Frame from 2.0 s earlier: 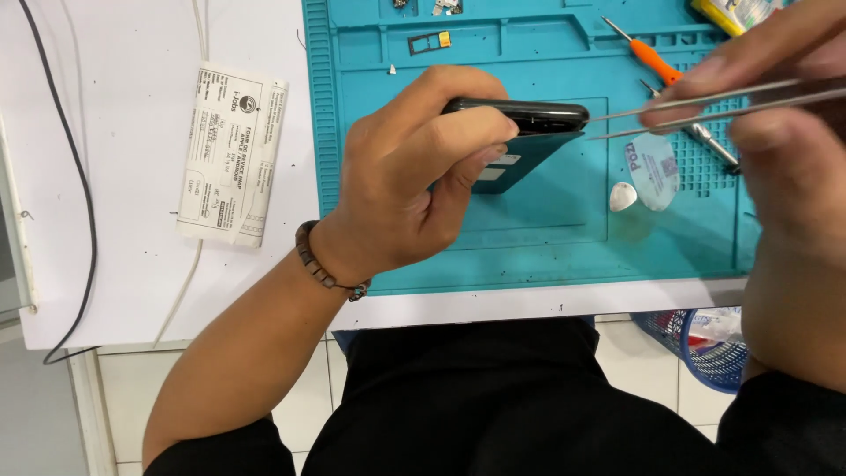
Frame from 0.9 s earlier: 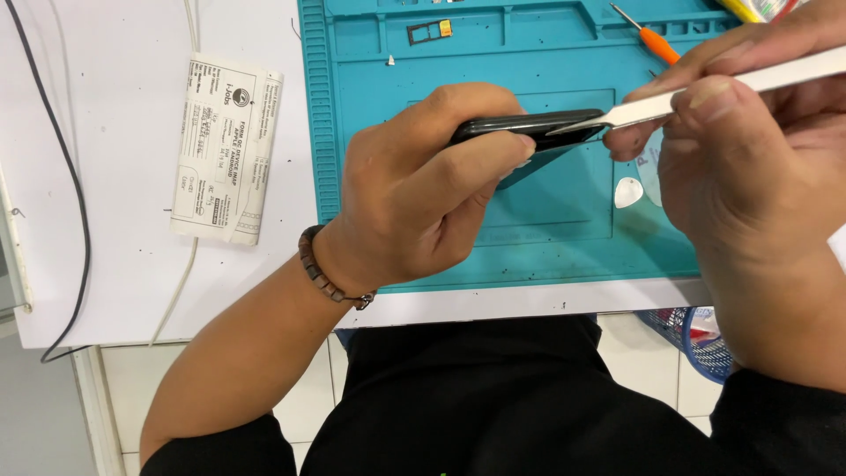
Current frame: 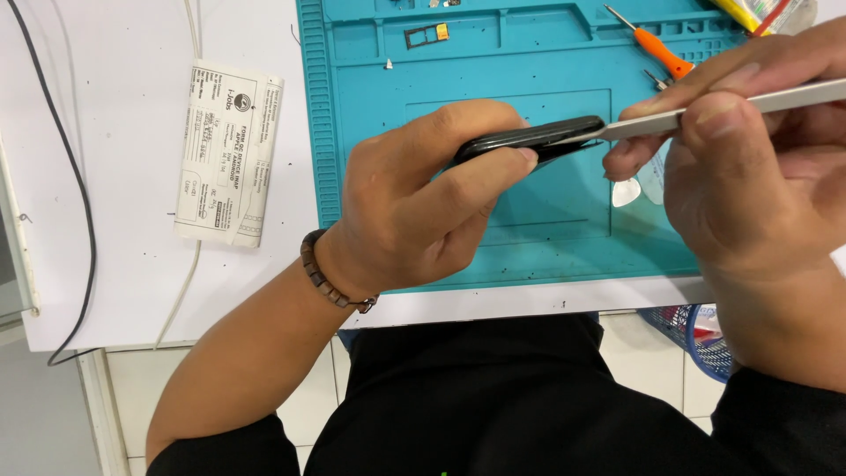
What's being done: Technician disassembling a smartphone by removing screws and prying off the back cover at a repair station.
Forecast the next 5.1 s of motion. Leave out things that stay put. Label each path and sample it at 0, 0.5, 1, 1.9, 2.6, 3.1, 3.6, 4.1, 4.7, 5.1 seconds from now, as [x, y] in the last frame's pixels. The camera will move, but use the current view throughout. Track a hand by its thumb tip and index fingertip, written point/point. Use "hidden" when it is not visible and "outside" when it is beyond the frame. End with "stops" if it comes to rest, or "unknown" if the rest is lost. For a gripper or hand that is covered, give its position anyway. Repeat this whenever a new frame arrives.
black smartphone: [531, 140] [534, 143] [526, 144] [517, 128] [519, 127] [530, 136] [543, 122] [542, 133] [538, 130] [541, 140]
metal tweezers: [734, 110] [756, 144] [701, 137] [671, 151] [675, 126] [688, 147] [715, 159] [706, 133] [699, 134] [761, 66]
left hand: [481, 155]/[524, 161] [483, 158]/[522, 161] [481, 149]/[499, 151] [480, 131]/[491, 126] [483, 132]/[492, 121] [488, 140]/[506, 139] [504, 149]/[539, 141] [489, 152]/[534, 151] [489, 152]/[538, 149] [487, 167]/[531, 168]
right hand: [722, 102]/[737, 86] [843, 120]/[756, 119] [713, 148]/[748, 123] [634, 140]/[651, 150] [658, 121]/[659, 116] [669, 138]/[671, 145] [687, 143]/[695, 137] [777, 132]/[714, 105] [712, 110]/[706, 123] [735, 44]/[677, 48]

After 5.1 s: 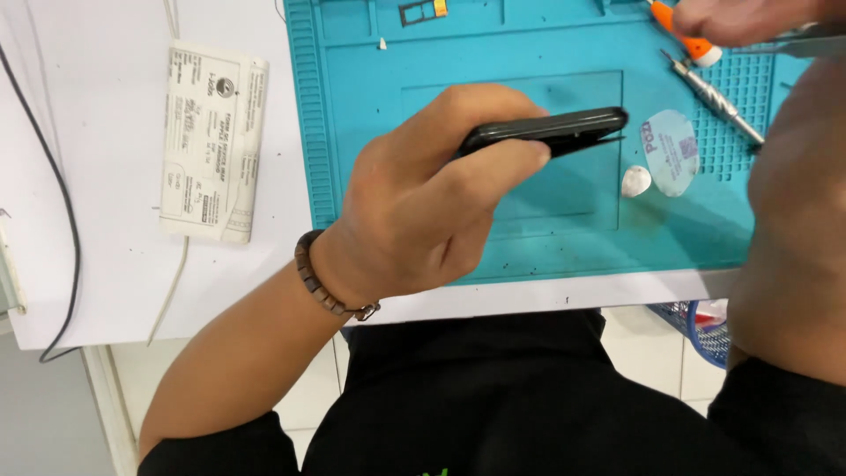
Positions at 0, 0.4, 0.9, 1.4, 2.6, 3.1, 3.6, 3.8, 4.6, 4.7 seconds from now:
black smartphone: [546, 132] [501, 132] [484, 112] [517, 64] [502, 57] [527, 39] [573, 18] [613, 24] [645, 33] [645, 33]
metal tweezers: [800, 45] [568, 56] [609, 78] stops
left hand: [485, 161]/[534, 164] [461, 122]/[451, 91] [452, 96]/outside [436, 79]/outside [427, 74]/[467, 54] [488, 134]/[496, 44] [508, 163]/[517, 143] [511, 172]/[546, 131] [545, 154]/[589, 73] [544, 155]/[590, 75]
right hand: [772, 19]/[701, 23] [584, 75]/[613, 46] [516, 223]/[462, 108] [498, 155]/outside [480, 150]/outside [515, 118]/outside [498, 115]/outside [525, 87]/outside [644, 43]/[610, 52] [649, 39]/[604, 46]

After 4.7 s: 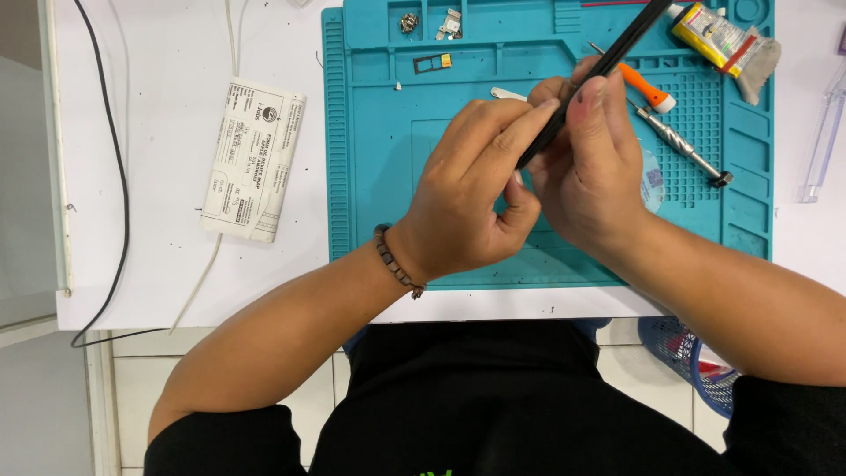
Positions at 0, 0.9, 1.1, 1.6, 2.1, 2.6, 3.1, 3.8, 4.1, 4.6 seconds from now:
black smartphone: [591, 79] [415, 99] [449, 126] [478, 161] [482, 171] [472, 173] [474, 177] [482, 180] [478, 182] [491, 175]
small white pry pick: [612, 200] [612, 200] [612, 200] [610, 203] [585, 174] [520, 172] [522, 175] [516, 187] [509, 191] [535, 192]
left hand: [520, 166]/[552, 107] [356, 92]/[360, 61] [424, 132]/[429, 106] [473, 168]/[490, 141] [485, 181]/[499, 154] [488, 182]/[501, 157] [492, 181]/[503, 160] [496, 187]/[514, 165] [502, 188]/[518, 170] [516, 191]/[505, 162]
right hand: [596, 84]/[568, 90] [598, 155]/[608, 130] [611, 219]/[613, 196] [613, 220]/[617, 202] [590, 185]/[621, 152] [528, 178]/[542, 165] [527, 170]/[548, 173] [544, 198]/[529, 194] [542, 200]/[527, 198] [556, 165]/[557, 183]

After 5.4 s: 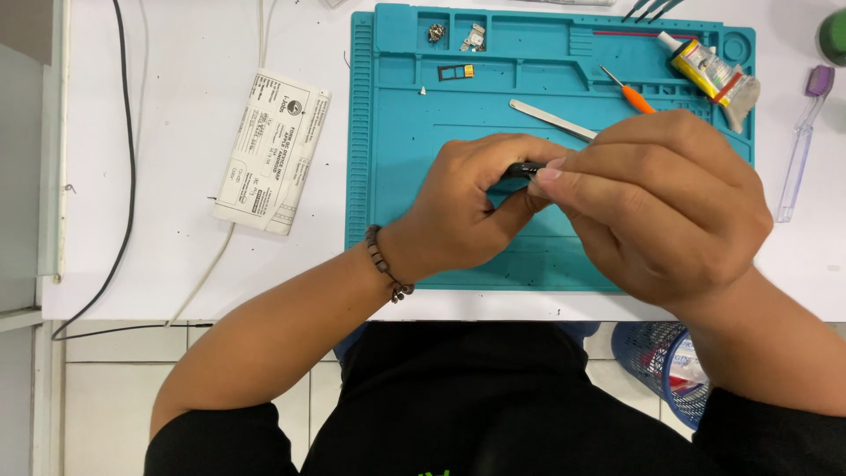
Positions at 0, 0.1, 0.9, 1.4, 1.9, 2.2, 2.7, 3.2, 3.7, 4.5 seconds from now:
black smartphone: [521, 171] [521, 167] [574, 188] [561, 190] [560, 195] [564, 192] [570, 199] [573, 203] [570, 199] [564, 192]
small white pry pick: [534, 182] [530, 178] [570, 192] [592, 200] [584, 200] [591, 197] [599, 205] [604, 210] [595, 204] [581, 202]
left hand: [558, 186]/[571, 165] [555, 183]/[570, 167] [580, 206]/[592, 178] [566, 201]/[570, 189] [562, 198]/[567, 194] [568, 197]/[572, 196] [574, 202]/[571, 196] [574, 207]/[577, 196] [571, 203]/[575, 198] [564, 198]/[571, 198]
right hand: [566, 165]/[550, 176] [565, 173]/[543, 177] [603, 155]/[615, 161] [593, 189]/[613, 195] [586, 191]/[606, 197] [605, 181]/[616, 200] [608, 198]/[625, 205] [606, 206]/[625, 210] [608, 188]/[617, 199] [596, 218]/[590, 218]

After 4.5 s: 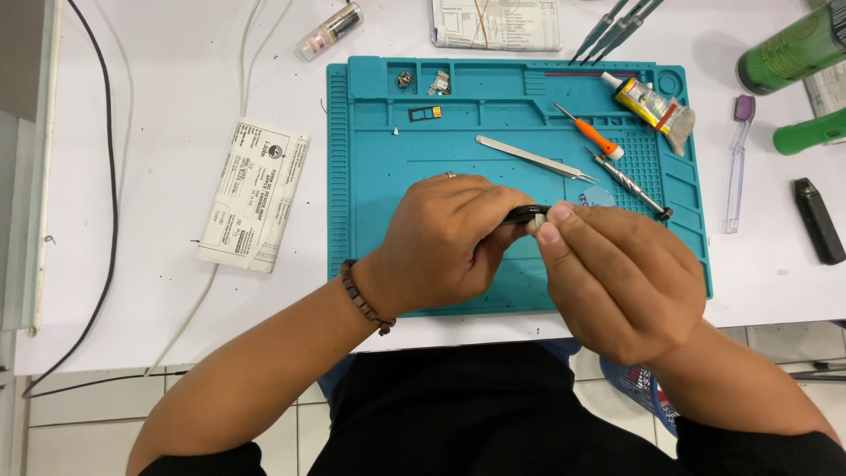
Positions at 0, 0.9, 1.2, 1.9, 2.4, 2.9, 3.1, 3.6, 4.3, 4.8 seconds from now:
black smartphone: [524, 214] [534, 225] [557, 226] [582, 220] [583, 213] [579, 214] [578, 213] [574, 226] [568, 224] [539, 225]
small white pry pick: [538, 222] [557, 228] [580, 231] [598, 226] [607, 215] [604, 215] [606, 214] [599, 221] stops
left hand: [523, 219]/[531, 219] [534, 232]/[532, 226] [554, 231]/[545, 231] [543, 227]/[548, 231] [528, 222]/[547, 227] [544, 219]/[539, 233] [528, 214]/[534, 233] [508, 224]/[523, 239] [510, 226]/[524, 237] [512, 238]/[498, 230]
right hand: [552, 236]/[548, 236] [561, 219]/[573, 224] [580, 225]/[597, 228] [609, 238]/[601, 232] [604, 219]/[616, 219] [607, 219]/[610, 201] [608, 212]/[615, 203] [598, 227]/[609, 220] [591, 227]/[600, 227] [598, 230]/[602, 226]

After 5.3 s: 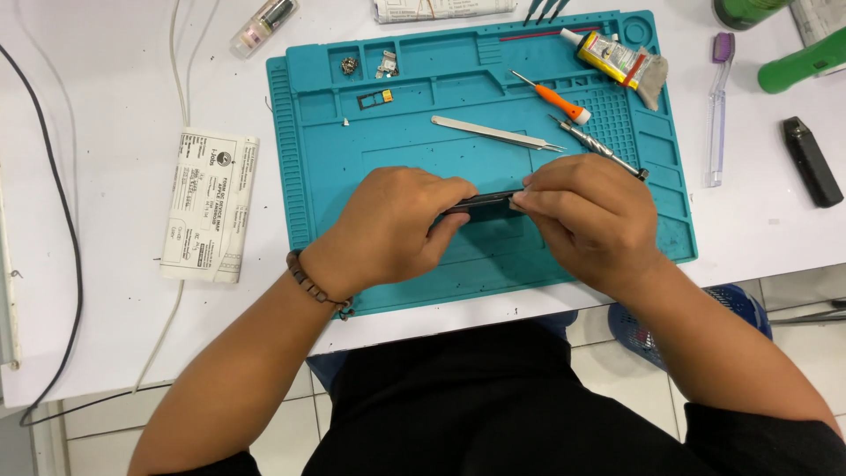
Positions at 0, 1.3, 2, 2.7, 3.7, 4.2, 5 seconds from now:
black smartphone: [478, 204] [524, 195] [513, 200] [508, 197] [498, 193] [504, 202] [503, 189]
small white pry pick: [514, 202] [556, 202] [541, 204] [542, 198] [525, 199] [530, 204] hidden
left hand: [465, 218]/[471, 210] [522, 209]/[525, 192] [513, 207]/[523, 191] [509, 206]/[518, 184] [507, 204]/[520, 189] [522, 206]/[525, 197] [520, 199]/[528, 193]
right hand: [523, 195]/[521, 201] [556, 203]/[568, 198] [548, 200]/[549, 196] [542, 197]/[550, 183] [536, 190]/[534, 187] [552, 190]/[546, 195] [548, 210]/[531, 188]

